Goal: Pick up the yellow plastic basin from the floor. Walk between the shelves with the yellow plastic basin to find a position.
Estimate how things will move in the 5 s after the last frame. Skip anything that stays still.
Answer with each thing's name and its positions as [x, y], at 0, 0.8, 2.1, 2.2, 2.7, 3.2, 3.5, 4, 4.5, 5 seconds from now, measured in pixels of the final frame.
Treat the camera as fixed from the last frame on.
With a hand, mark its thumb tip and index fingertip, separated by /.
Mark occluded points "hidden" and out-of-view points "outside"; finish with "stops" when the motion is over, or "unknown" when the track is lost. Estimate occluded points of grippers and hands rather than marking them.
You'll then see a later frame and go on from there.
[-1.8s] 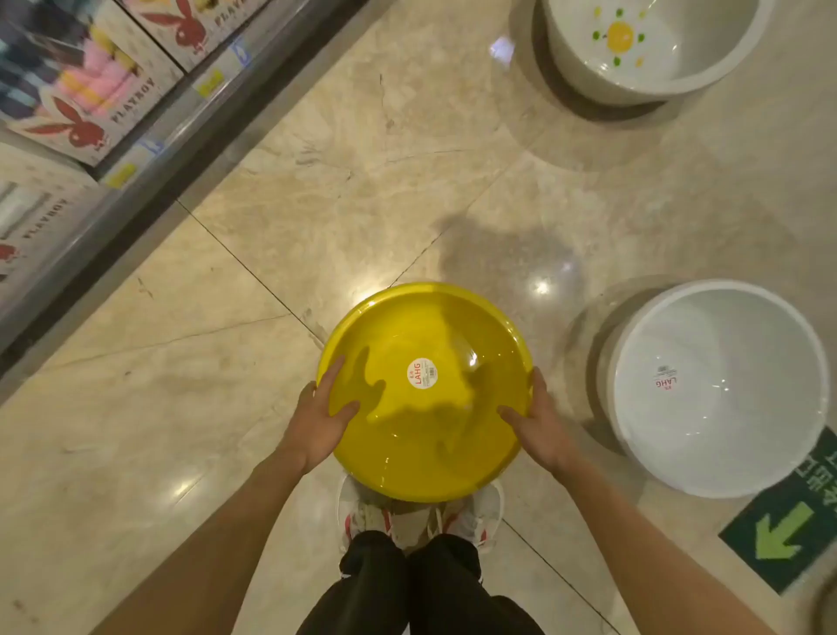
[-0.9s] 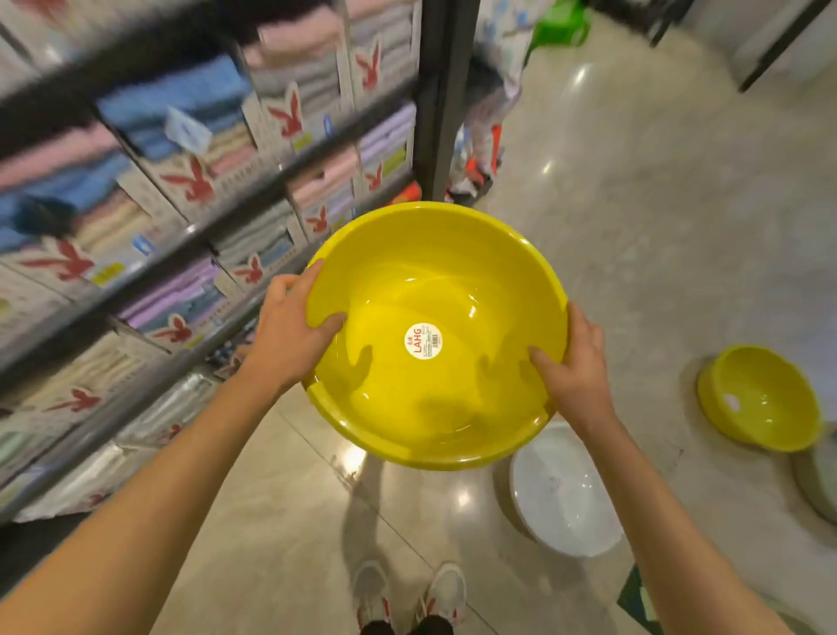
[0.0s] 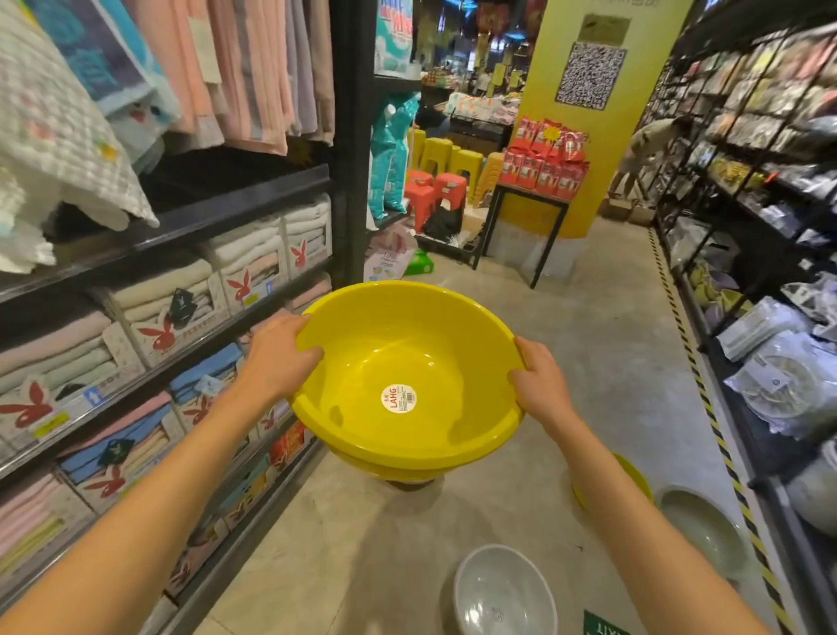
yellow plastic basin: [407, 377] [441, 303] [446, 299] [446, 309] [433, 378] [415, 433] [413, 441] [420, 422] [449, 340] [492, 267]
gray basin with flower print: [412, 483] [412, 483] [412, 483] hidden hidden hidden hidden [396, 450] [425, 360] [468, 281]
left hand: [318, 351]/[313, 327] [376, 278]/[373, 251] [408, 280]/[417, 266] [409, 290]/[418, 277] [400, 361]/[408, 350] [388, 415]/[392, 407] [384, 425]/[389, 414] [395, 401]/[397, 395] [416, 321]/[422, 309] [458, 242]/[465, 230]
right hand: [516, 377]/[511, 341] [518, 315]/[518, 291] [492, 314]/[504, 306] [489, 325]/[501, 317] [468, 396]/[478, 389] [446, 455]/[456, 449] [442, 463]/[452, 457] [451, 441]/[460, 438] [489, 359]/[499, 352] [542, 285]/[553, 279]

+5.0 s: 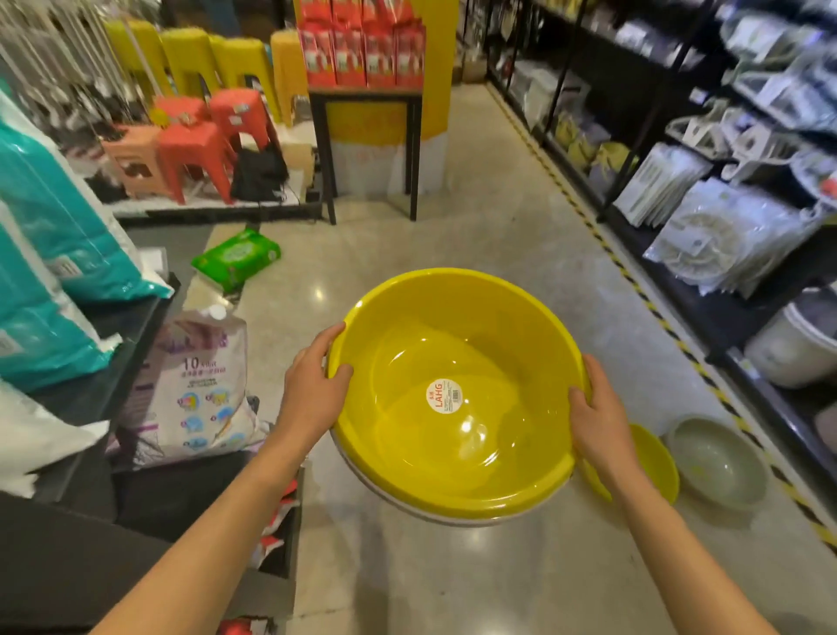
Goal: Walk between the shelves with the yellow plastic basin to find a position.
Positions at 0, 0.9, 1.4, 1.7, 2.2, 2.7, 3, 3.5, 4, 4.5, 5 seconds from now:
yellow plastic basin: [454, 393] [681, 405] outside outside outside outside outside outside outside outside outside
gray basin with flower print: [445, 520] [625, 535] [712, 627] outside outside outside outside hidden hidden hidden hidden
left hand: [346, 365]/[347, 323] [557, 307]/[571, 263] [746, 382]/[786, 340] outside outside outside outside outside outside outside outside
right hand: [573, 389]/[580, 357] outside outside outside unknown

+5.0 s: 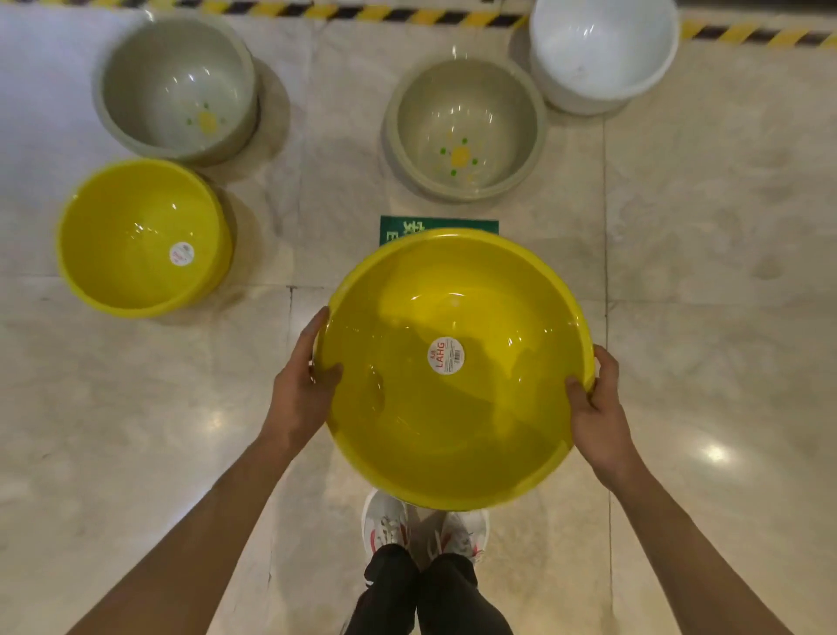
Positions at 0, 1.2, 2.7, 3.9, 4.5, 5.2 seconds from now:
yellow plastic basin: [452, 369] hidden hidden hidden outside [73, 194]

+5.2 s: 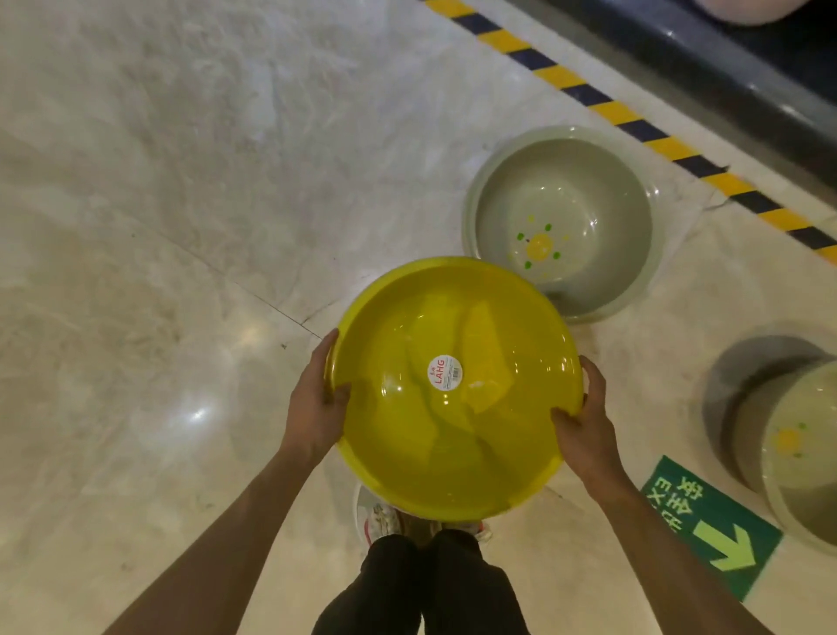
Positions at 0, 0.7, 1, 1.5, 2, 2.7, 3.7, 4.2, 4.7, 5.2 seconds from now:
yellow plastic basin: [454, 388] [438, 392] [426, 387] hidden hidden hidden hidden hidden [712, 107] [590, 208]
left hand: [350, 374]/[334, 330] [339, 367]/[333, 329] [281, 359]/[261, 303] unknown
right hand: [557, 408]/[577, 359] [526, 399]/[545, 358] [552, 393]/[585, 335] unknown

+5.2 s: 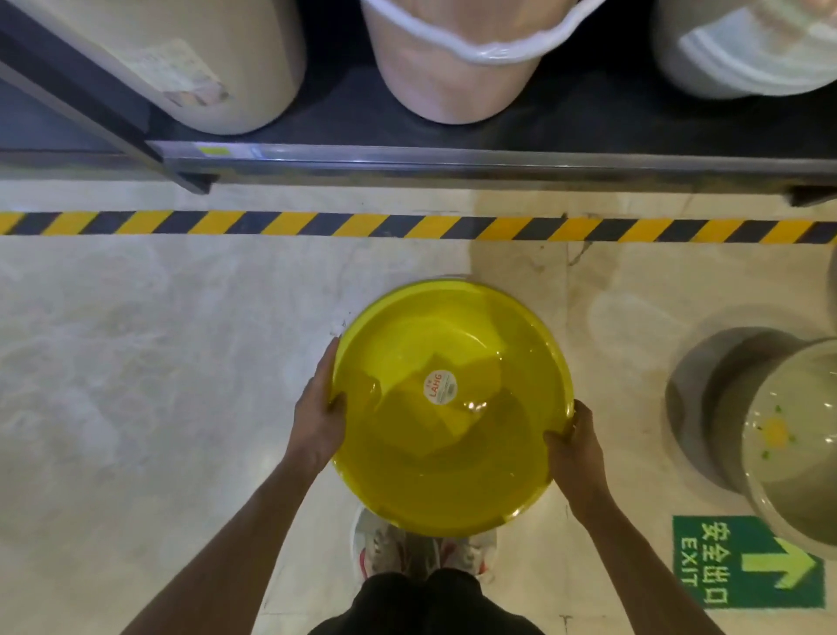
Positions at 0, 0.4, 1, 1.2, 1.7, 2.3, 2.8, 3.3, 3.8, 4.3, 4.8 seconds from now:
yellow plastic basin: [451, 407] [448, 409] outside hidden hidden hidden hidden hidden hidden hidden outside
right hand: [553, 435]/[563, 404] [540, 413]/[557, 384] outside unknown

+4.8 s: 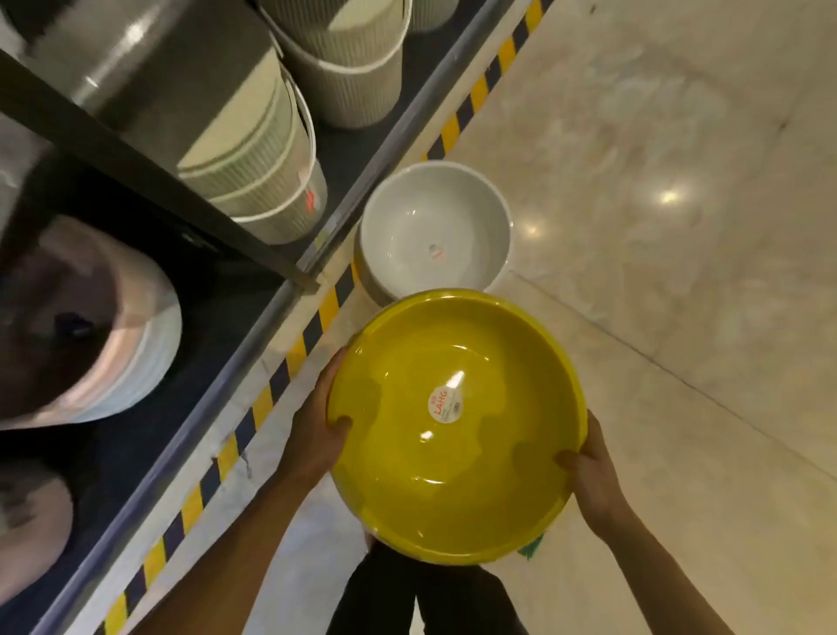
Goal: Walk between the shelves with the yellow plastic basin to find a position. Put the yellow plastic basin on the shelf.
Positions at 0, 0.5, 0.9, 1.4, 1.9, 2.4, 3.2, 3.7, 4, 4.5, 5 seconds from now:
yellow plastic basin: [456, 427] [459, 422] [456, 424] [476, 423] hidden hidden hidden hidden hidden outside [467, 176]
left hand: [358, 407]/[341, 349] [390, 406]/[372, 375] [389, 414]/[368, 378] [356, 387]/[330, 337] unknown
right hand: [559, 460]/[570, 406] [529, 443]/[536, 406] [524, 432]/[535, 403] [606, 424]/[633, 389] unknown

